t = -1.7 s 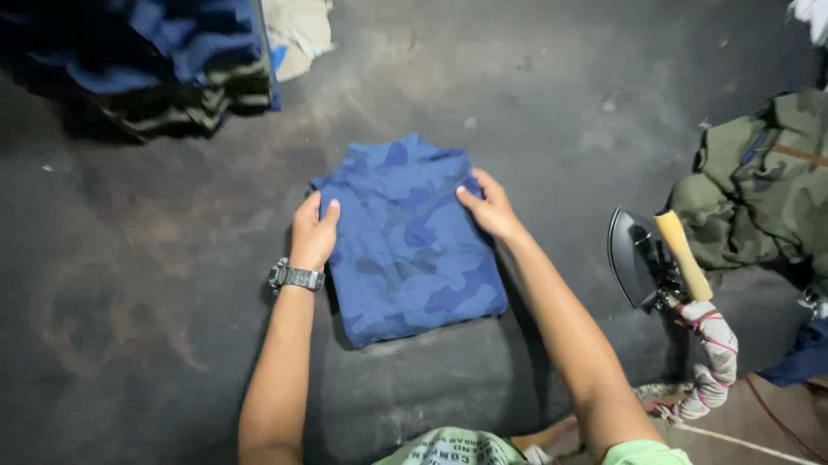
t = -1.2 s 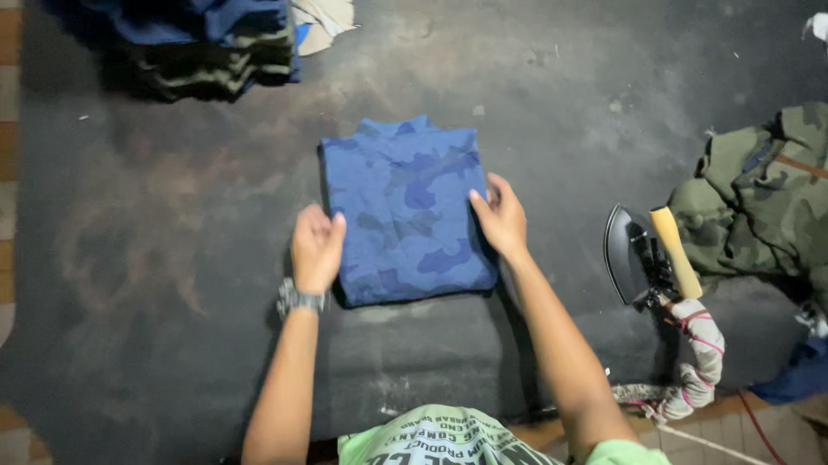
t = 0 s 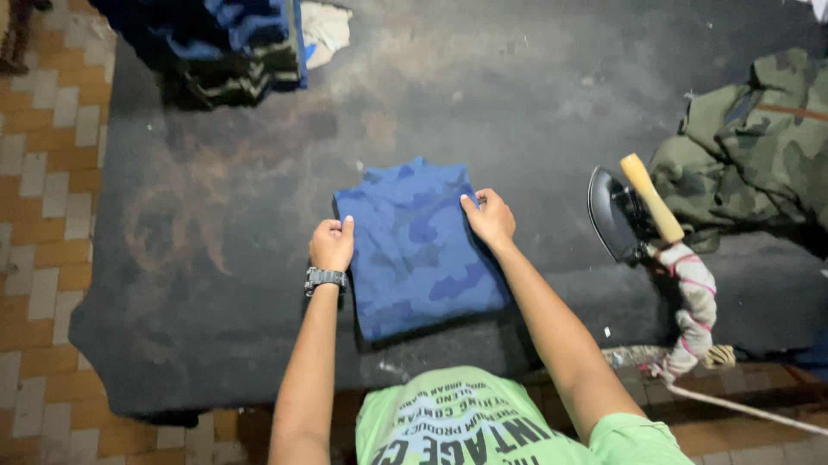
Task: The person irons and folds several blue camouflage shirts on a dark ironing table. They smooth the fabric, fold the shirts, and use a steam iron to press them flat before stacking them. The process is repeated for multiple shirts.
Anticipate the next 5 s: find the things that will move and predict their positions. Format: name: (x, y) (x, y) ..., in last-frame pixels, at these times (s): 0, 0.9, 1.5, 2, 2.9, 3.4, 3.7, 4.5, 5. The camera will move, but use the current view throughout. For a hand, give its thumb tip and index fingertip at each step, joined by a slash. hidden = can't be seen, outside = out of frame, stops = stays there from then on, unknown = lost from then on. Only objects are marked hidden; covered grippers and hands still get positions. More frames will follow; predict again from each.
folded blue camouflage shirt: (417, 252) (417, 245) (414, 243) (413, 252) (417, 260) (415, 242) (422, 249) (416, 168) (424, 226)
steam iron with wooden handle: (627, 213) (627, 213) (558, 192) (372, 200) (378, 230) (494, 276) (564, 258) (603, 229) (603, 229)
left hand: (350, 220)/(341, 228) (342, 197)/(334, 197) (372, 326)/(373, 320) (373, 321)/(381, 320) (369, 318)/(374, 316) (368, 330)/(373, 328) (358, 311)/(360, 324) (329, 211)/(315, 210) (361, 305)/(363, 298)
right hand: (463, 198)/(478, 197) (501, 161)/(510, 155) (565, 195)/(586, 182) (367, 202)/(375, 171) (377, 240)/(384, 210) (500, 290)/(522, 264) (576, 274)/(593, 259) (506, 167)/(502, 152) (510, 270)/(502, 261)

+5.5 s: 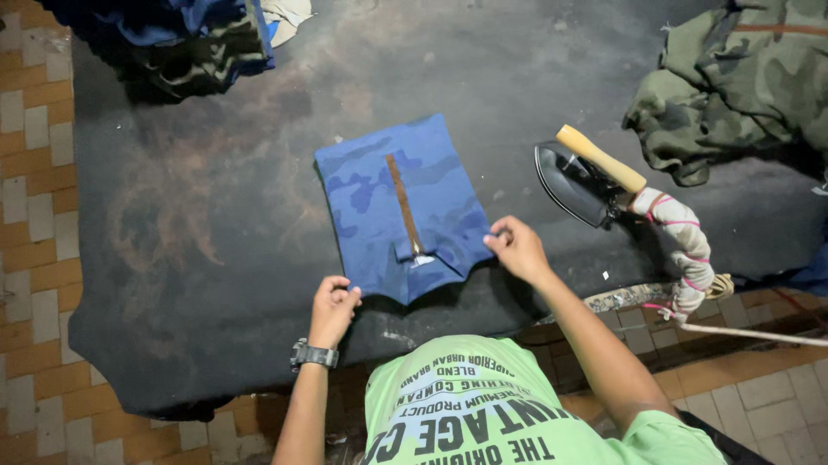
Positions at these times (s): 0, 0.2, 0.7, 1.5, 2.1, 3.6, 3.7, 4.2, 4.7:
folded blue camouflage shirt: (402, 207) (403, 212) (418, 236) (413, 240) (419, 216) (412, 201) (405, 196) (407, 193) (408, 202)
steam iron with wooden handle: (585, 180) (585, 180) (585, 180) (585, 180) (589, 186) (402, 192) (393, 235) (532, 233) (596, 165)
left hand: (358, 287)/(348, 282) (357, 285)/(346, 284) (322, 164)/(326, 181) (315, 157)/(313, 166) (363, 287)/(357, 298) (362, 293)/(349, 296) (359, 294)/(347, 297) (363, 295)/(349, 296) (366, 294)/(353, 290)
right hand: (485, 235)/(494, 229) (481, 238)/(491, 228) (444, 126)/(445, 148) (438, 121)/(447, 124) (600, 183)/(623, 174) (409, 201)/(408, 165) (405, 242)/(401, 206) (542, 246)/(554, 211) (491, 243)/(511, 246)

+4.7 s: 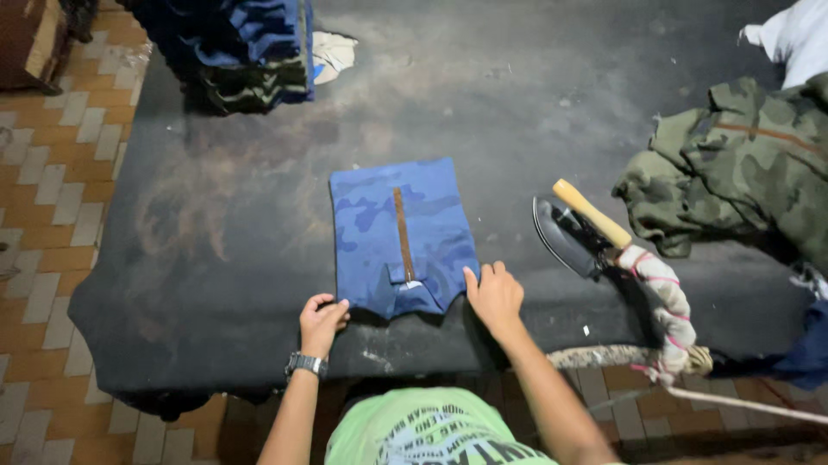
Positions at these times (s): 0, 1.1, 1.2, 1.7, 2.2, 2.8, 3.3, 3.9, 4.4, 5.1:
folded blue camouflage shirt: (402, 236) outside outside outside outside outside outside outside hidden hidden
green camouflage shirt: (737, 161) (737, 161) (737, 161) (737, 161) (737, 161) (737, 161) (757, 164) (492, 150) (309, 225) (389, 228)
left hand: (344, 304)/(333, 298) outside outside (183, 69)/(179, 69) (382, 255)/(373, 243) unknown

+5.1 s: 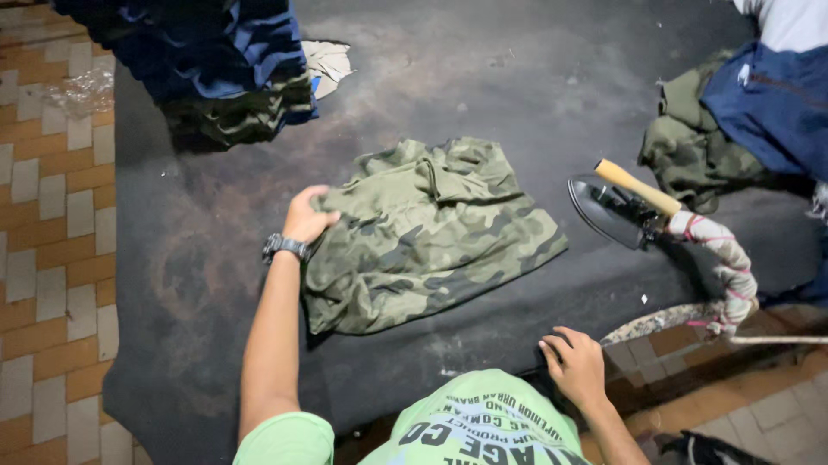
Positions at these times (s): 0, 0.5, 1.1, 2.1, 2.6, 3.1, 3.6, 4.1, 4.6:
green camouflage shirt: (420, 239) (407, 204) (426, 264) (435, 275) (434, 293) (429, 303) (441, 303) (452, 295) (447, 285)
left hand: (337, 213)/(327, 189) (309, 205)/(292, 205) (367, 338)/(352, 342) (340, 346)/(330, 353) (366, 202)/(338, 209) (357, 176)/(355, 176) (366, 183)/(353, 182) (369, 185)/(353, 176) (406, 257)/(396, 262)
right hand: (542, 348)/(547, 341) (523, 345)/(525, 337) (584, 265)/(545, 273) (575, 277)/(581, 275) (437, 175)/(448, 162) (442, 152)/(447, 150) (444, 162)/(456, 157) (511, 165)/(511, 154) (491, 213)/(483, 192)

